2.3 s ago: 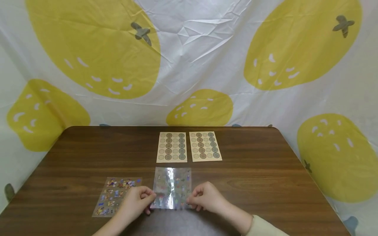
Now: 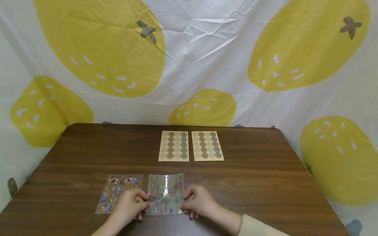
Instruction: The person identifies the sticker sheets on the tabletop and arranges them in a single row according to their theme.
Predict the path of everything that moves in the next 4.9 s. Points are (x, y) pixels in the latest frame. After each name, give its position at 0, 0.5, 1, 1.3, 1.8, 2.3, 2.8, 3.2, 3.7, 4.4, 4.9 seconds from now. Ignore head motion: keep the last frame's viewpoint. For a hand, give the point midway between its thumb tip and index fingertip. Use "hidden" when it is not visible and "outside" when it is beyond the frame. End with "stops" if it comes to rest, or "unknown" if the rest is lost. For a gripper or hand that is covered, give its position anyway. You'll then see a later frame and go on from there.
left hand: (154, 197) (152, 191) (153, 190) (152, 190) (153, 191) (153, 190) (155, 186) (158, 179) (160, 171) (163, 159) (164, 153)
right hand: (185, 199) (183, 192) (182, 190) (182, 190) (181, 190) (181, 190) (184, 186) (187, 177) (192, 167) (195, 157) (193, 154)

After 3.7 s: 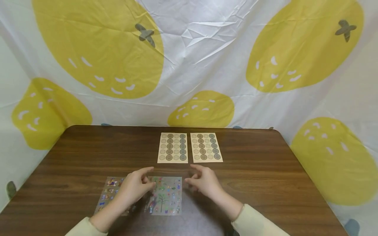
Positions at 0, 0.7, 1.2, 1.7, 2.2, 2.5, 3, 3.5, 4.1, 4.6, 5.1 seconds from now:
left hand: (159, 172) (162, 160) (163, 155) (163, 151) (162, 148) (163, 147) (164, 147) (165, 148) (166, 148) stops
right hand: (191, 169) (194, 159) (192, 156) (190, 153) (188, 151) (187, 150) (186, 149) (185, 149) (184, 150) stops

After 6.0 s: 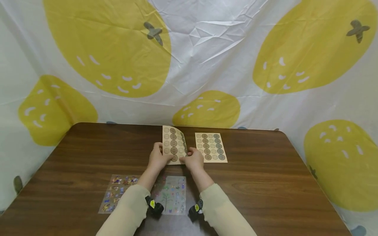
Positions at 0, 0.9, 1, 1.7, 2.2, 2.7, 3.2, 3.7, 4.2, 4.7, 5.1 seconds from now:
tan sheet of round stickers: (175, 145) (173, 145) (173, 145) (175, 144) (177, 146) (181, 149) (188, 154) (197, 161) (206, 169) (214, 178) (218, 180)
left hand: (173, 149) (171, 150) (171, 150) (169, 145) (168, 144) (171, 145) (177, 149) (184, 156) (193, 162) (200, 169) (203, 172)
right hand: (187, 151) (185, 152) (185, 151) (190, 149) (193, 149) (198, 148) (206, 151) (214, 157) (223, 164) (230, 172) (234, 174)

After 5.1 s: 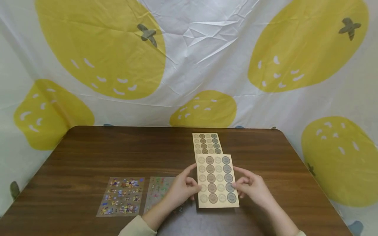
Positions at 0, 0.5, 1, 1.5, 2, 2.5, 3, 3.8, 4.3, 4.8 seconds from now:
tan sheet of round stickers: (216, 180) (221, 184) (224, 187) (225, 189) stops
left hand: (201, 172) (206, 175) (208, 178) (208, 178) (209, 181) (209, 183) (209, 184) (209, 183) (208, 180) (207, 176)
right hand: (232, 173) (237, 177) (238, 179) (238, 181) (236, 182) (236, 182) (236, 181) (235, 181) (236, 176) (237, 170)

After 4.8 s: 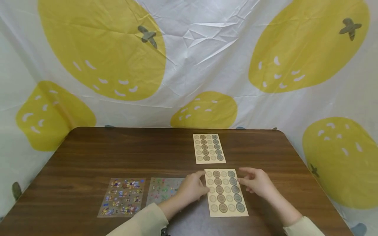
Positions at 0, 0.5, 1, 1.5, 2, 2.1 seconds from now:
left hand: (207, 177) (204, 166) (198, 157) (196, 151) stops
right hand: (238, 171) (237, 163) (235, 155) (231, 151) (227, 149) (227, 148)

